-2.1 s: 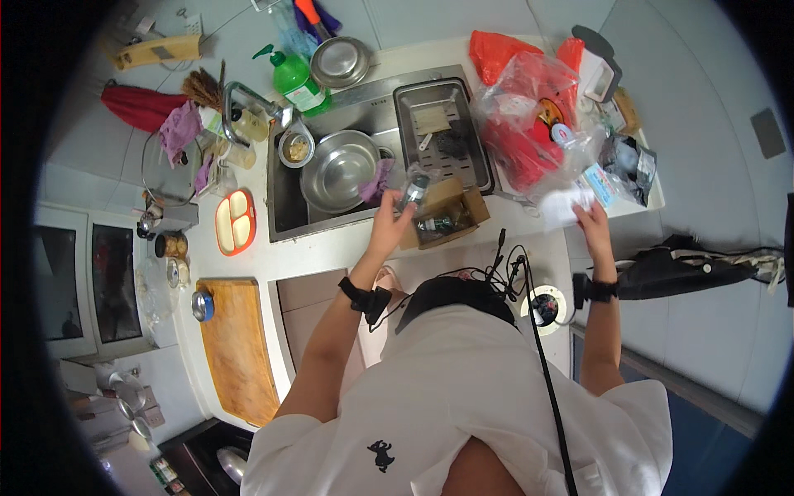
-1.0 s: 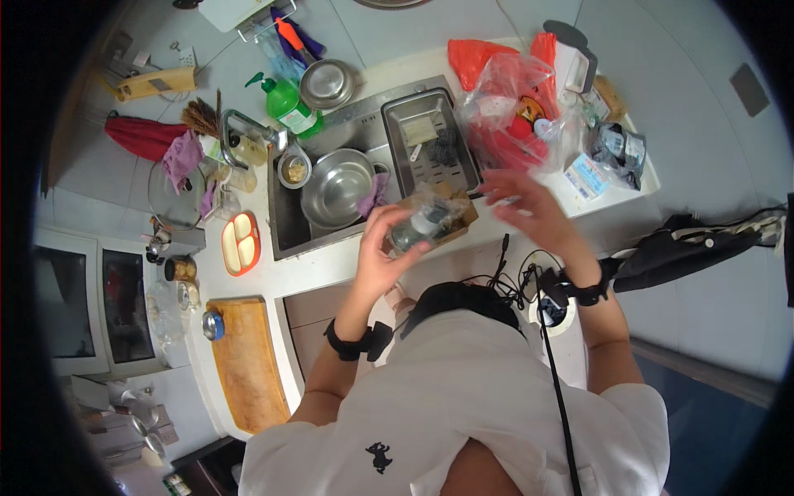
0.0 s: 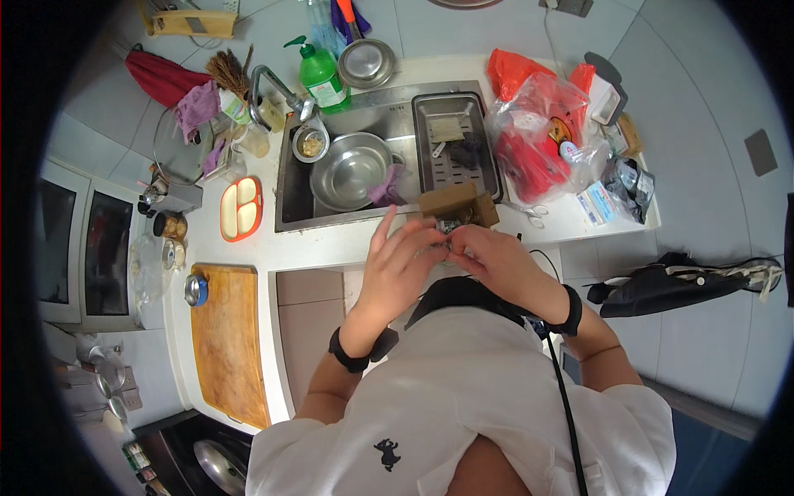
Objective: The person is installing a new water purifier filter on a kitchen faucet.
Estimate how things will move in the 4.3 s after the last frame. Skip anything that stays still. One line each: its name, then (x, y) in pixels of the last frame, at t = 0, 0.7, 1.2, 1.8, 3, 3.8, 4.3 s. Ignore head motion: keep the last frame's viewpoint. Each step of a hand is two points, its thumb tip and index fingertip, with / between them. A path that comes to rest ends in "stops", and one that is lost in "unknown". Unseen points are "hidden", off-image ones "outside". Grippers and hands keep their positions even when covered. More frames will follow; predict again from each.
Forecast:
green faucet water filter: (447, 239) (431, 318) (421, 221) (438, 216) (465, 227) (521, 205) (505, 224)
small clear plastic wrapper: (445, 232) (429, 313) (392, 212) (437, 219) (452, 238) (374, 232) hidden
left hand: (436, 259)/(438, 249) (432, 259)/(436, 263) (357, 195)/(363, 193) (443, 240)/(437, 190) (457, 244)/(451, 210) (376, 251)/(355, 216) (428, 213)/(429, 195)
right hand: (453, 262)/(461, 251) (444, 300)/(440, 295) (460, 225)/(458, 225) (469, 219)/(465, 215) (468, 238)/(476, 216) (523, 212)/(532, 200) (505, 235)/(508, 217)

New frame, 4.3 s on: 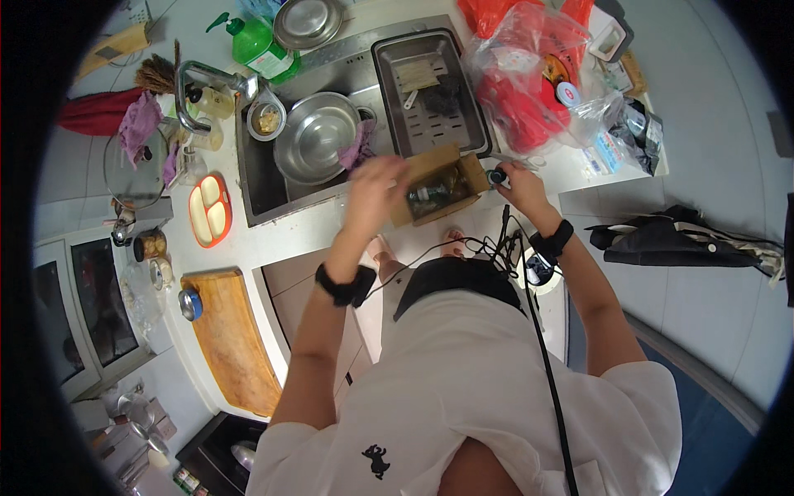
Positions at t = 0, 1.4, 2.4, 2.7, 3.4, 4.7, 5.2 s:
green faucet water filter: (498, 177) (503, 187) (484, 214) (483, 213) (492, 233) (412, 309) (379, 299)
metal hose clamp with yellow key: hidden (431, 173) hidden hidden (405, 212) (403, 266) (365, 294)
left hand: (407, 183)/(405, 162) (423, 194)/(415, 162) (428, 195)/(439, 184) (428, 199)/(440, 188) (404, 222)/(406, 205) (358, 331)/(396, 239) (325, 339)/(361, 247)
right hand: (499, 189)/(500, 169) (482, 182)/(489, 156) (485, 225)/(473, 199) (485, 224)/(474, 196) (458, 240)/(464, 191) (418, 288)/(420, 248) (405, 318)/(371, 235)

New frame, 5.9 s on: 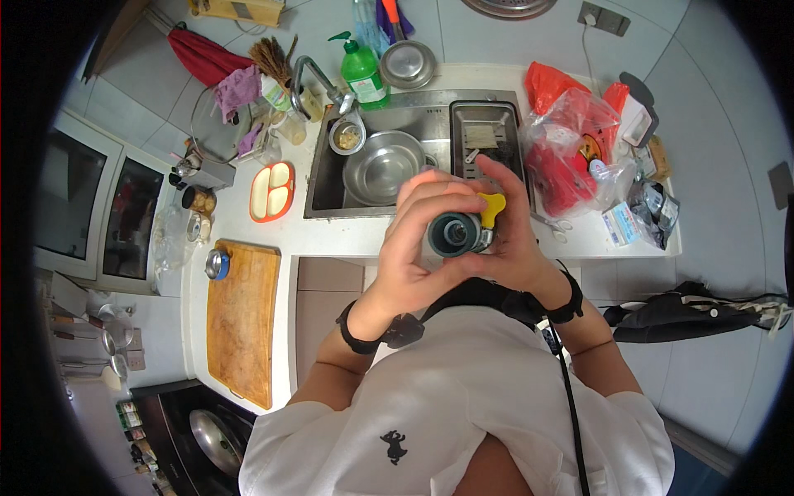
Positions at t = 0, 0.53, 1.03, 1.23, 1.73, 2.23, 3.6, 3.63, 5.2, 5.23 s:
green faucet water filter: (457, 234) (432, 237) (411, 247) (420, 238) (399, 203) (318, 153) (330, 127) (330, 128) (327, 140) (323, 143)
metal hose clamp with yellow key: (488, 218) (456, 228) (423, 232) (432, 223) (420, 181) hidden hidden hidden hidden hidden
left hand: (480, 260)/(470, 202) (430, 264)/(455, 210) (386, 303)/(414, 187) (403, 297)/(423, 185) (401, 222)/(398, 180) (326, 151)/(319, 146) (338, 126)/(331, 118) (337, 127)/(330, 119) (334, 141)/(331, 136) (330, 144)/(326, 139)
right hand: (448, 267)/(474, 160) (439, 280)/(466, 163) (460, 289)/(469, 209) (490, 237)/(454, 220) (410, 176)/(378, 222) (327, 116)/(327, 99) (302, 89)/(294, 85) (301, 90)/(293, 87) (321, 95)/(328, 77) (323, 96)/(337, 75)

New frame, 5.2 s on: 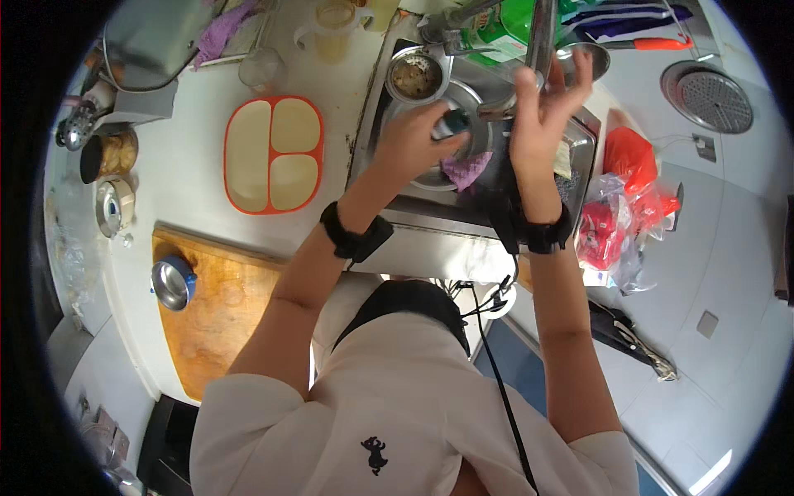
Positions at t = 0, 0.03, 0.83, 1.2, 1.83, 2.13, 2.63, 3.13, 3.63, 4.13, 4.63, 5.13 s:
green faucet water filter: (447, 125) (437, 127) (493, 321) (499, 286) (474, 384) (479, 279) (505, 334) (482, 376) (500, 325) (504, 332) (470, 341) (492, 289)
metal hose clamp with yellow key: hidden hidden (477, 316) (483, 285) (473, 404) (474, 282) (497, 337) (490, 401) (492, 326) (495, 335) (478, 352) (522, 290)
left hand: (470, 145)/(454, 120) (461, 145)/(444, 119) (474, 346)/(477, 311) (485, 304)/(494, 276) (466, 413)/(484, 413) (477, 288)/(478, 259) (506, 373)/(480, 362) (485, 404)/(485, 411) (498, 371)/(490, 342) (496, 383)/(496, 328) (481, 355)/(483, 353) (495, 312)/(505, 274)
right hand: (525, 85)/(559, 67) (527, 90)/(567, 75) (501, 339)/(525, 301) (502, 307)/(534, 276) (505, 371)/(527, 348) (491, 270)/(508, 252) (517, 339)/(522, 299) (543, 367)/(511, 320) (523, 329)/(530, 293) (553, 347)/(529, 302) (526, 343)/(511, 300) (563, 222)/(528, 237)

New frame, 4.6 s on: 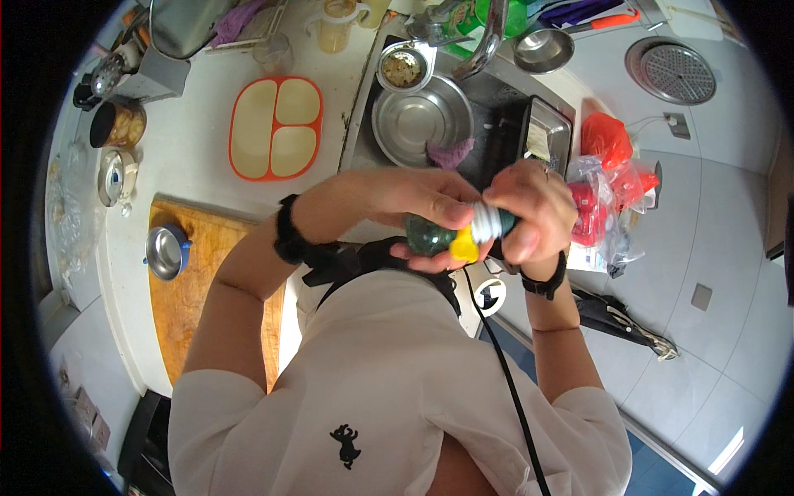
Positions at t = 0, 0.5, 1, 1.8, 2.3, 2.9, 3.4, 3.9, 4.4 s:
green faucet water filter: (459, 228) (474, 187) (482, 197) (479, 192) (489, 204) (458, 166) (472, 182) (442, 156) (461, 165)
metal hose clamp with yellow key: (468, 237) (501, 179) (510, 201) (502, 193) (517, 211) (487, 179) (524, 194) (629, 230) (526, 200)
left hand: (470, 216)/(475, 256) (480, 211)/(482, 158) (507, 239)/(477, 164) (476, 206)/(459, 148) (465, 156)/(479, 180) (445, 164)/(434, 126) (461, 195)/(449, 138) (411, 113)/(443, 143) (442, 136)/(443, 141)
right hand: (513, 221)/(492, 191) (525, 123)/(501, 146) (564, 173)/(531, 164) (451, 215)/(487, 171) (504, 198)/(526, 192) (437, 199)/(498, 145) (465, 226)/(500, 153) (605, 218)/(624, 194) (466, 193)/(506, 143)

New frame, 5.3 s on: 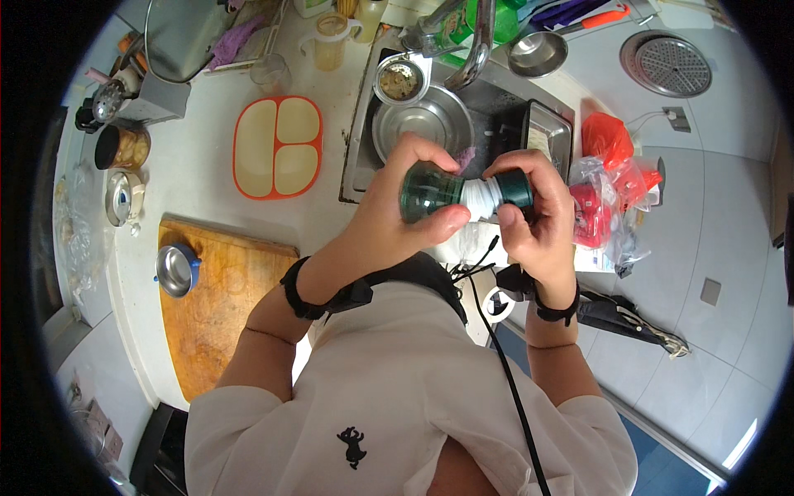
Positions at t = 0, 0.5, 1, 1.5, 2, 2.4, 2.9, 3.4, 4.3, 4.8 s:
green faucet water filter: (465, 195) (473, 220) (465, 215) (461, 166) (456, 178) (445, 168) (448, 173) (435, 103) (461, 93) (461, 105)
metal hose clamp with yellow key: (498, 241) (483, 257) (464, 259) (499, 196) (490, 207) (493, 178) (500, 192) (545, 77) hidden hidden
left hand: (463, 217)/(451, 164) (480, 259)/(457, 179) (471, 239)/(447, 179) (471, 230)/(447, 179) (430, 159)/(432, 225) (441, 189)/(445, 144) (461, 189)/(472, 139) (451, 109)/(435, 94) (465, 100)/(459, 82) (469, 117)/(468, 106)
right hand: (483, 204)/(499, 173) (489, 239)/(505, 189) (489, 242)/(496, 185) (490, 150)/(484, 152) (484, 131)/(455, 184) (449, 172)/(455, 158) (446, 209)/(501, 158) (539, 79)/(534, 53) (476, 9)/outside (473, 23)/(486, 1)

